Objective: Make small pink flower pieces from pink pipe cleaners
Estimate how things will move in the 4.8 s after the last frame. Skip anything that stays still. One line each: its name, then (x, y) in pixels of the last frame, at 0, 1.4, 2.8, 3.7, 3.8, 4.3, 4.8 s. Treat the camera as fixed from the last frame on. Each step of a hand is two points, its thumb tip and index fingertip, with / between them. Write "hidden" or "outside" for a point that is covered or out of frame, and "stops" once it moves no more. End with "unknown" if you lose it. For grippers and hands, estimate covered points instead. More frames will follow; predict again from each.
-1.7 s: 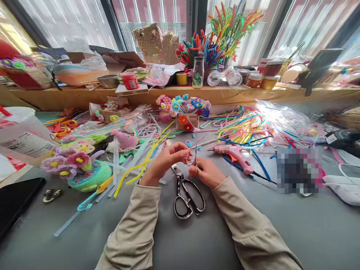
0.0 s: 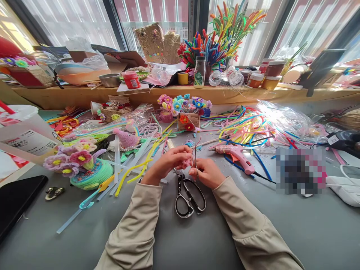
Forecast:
left hand: (191, 156)/(192, 157) (192, 157)/(193, 159) (189, 156)/(190, 158) (189, 153)/(191, 155) (190, 153)/(189, 156) (191, 155)/(189, 158) (191, 157)/(185, 160)
right hand: (187, 169)/(193, 179) (188, 169)/(193, 179) (189, 169)/(189, 189) (194, 169)/(190, 175) (191, 170)/(191, 177) (187, 171)/(196, 176) (187, 173)/(200, 177)

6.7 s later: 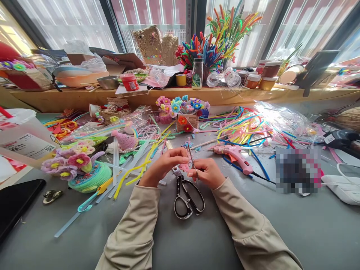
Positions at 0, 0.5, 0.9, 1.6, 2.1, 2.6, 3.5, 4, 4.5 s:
small pink pipe cleaner flower: (185, 167) (185, 169) (185, 171) (178, 151) (178, 141) (173, 131) (186, 104) hidden hidden
small silver scissors: (192, 160) (192, 160) (192, 160) (201, 154) (195, 156) stops
left hand: (188, 161)/(182, 163) (189, 162)/(184, 164) (189, 164)/(184, 165) (178, 147)/(178, 149) (172, 141)/(175, 138) (177, 140)/(180, 135) (190, 107)/(188, 100) (186, 114)/(185, 103) (186, 113)/(185, 103)
right hand: (186, 172)/(194, 180) (187, 173)/(193, 180) (187, 172)/(194, 179) (189, 160)/(195, 166) (195, 162)/(196, 165) stops

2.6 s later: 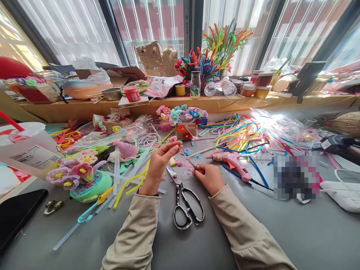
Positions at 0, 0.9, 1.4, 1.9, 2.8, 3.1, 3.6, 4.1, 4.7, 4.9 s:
small pink pipe cleaner flower: (173, 140) (185, 114) hidden hidden hidden hidden hidden hidden hidden hidden
small silver scissors: (193, 167) (191, 164) (192, 164) (193, 164) (198, 159) (200, 159) (200, 157) (200, 156) (194, 161) (190, 161)
left hand: (177, 148)/(180, 143) (189, 116)/(187, 110) (186, 122)/(185, 112) (185, 122)/(184, 112) (189, 188)/(189, 188) (184, 182)/(180, 186) (184, 163)/(185, 163) (192, 167)/(197, 167) (191, 159)/(194, 158) (193, 162)/(194, 163)
right hand: (195, 171)/(195, 174) (193, 171)/(193, 174) (194, 170)/(193, 172) (195, 170)/(194, 172) (195, 165)/(198, 173) (196, 164)/(200, 173) (198, 162)/(201, 170) (198, 162)/(200, 171) (191, 168)/(195, 176) (187, 172)/(192, 178)

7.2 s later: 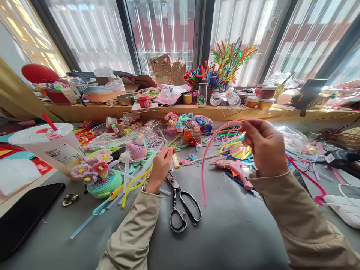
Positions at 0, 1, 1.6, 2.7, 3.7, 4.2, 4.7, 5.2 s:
long pink pipe cleaner: (211, 140) (181, 163) (178, 154) (181, 164) (185, 143) (179, 143) (188, 145) (203, 158)
left hand: (173, 150)/(177, 150) (184, 158)/(188, 154) (174, 147)/(174, 145) (172, 144)/(178, 150) (190, 156)/(197, 151) (189, 155)/(193, 156) (194, 160)/(198, 164) (203, 174)/(208, 185)
right hand: (246, 127)/(243, 124) (207, 151)/(205, 151) (183, 167)/(178, 172) (182, 168)/(181, 173) (192, 163)/(187, 165) (191, 170)/(186, 172) (199, 163)/(196, 164) (210, 153)/(206, 155)

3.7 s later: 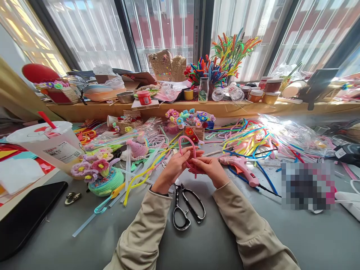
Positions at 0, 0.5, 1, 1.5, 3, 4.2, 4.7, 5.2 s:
long pink pipe cleaner: (186, 139) (180, 138) (189, 141) (204, 153) (208, 153) (217, 148) (211, 145) (210, 145)
left hand: (191, 152)/(198, 147) (190, 151)/(194, 152) (196, 156)/(199, 160) (205, 171)/(210, 181) (206, 174)/(211, 176) (233, 195)/(226, 185) (246, 223)/(245, 222) (242, 243)/(249, 238)
right hand: (194, 159)/(188, 162) (192, 166)/(188, 169) (200, 159)/(197, 160) (212, 148)/(208, 151) (213, 147)/(211, 140) (223, 144)/(222, 137) (219, 145)/(217, 137) (217, 146)/(214, 137)

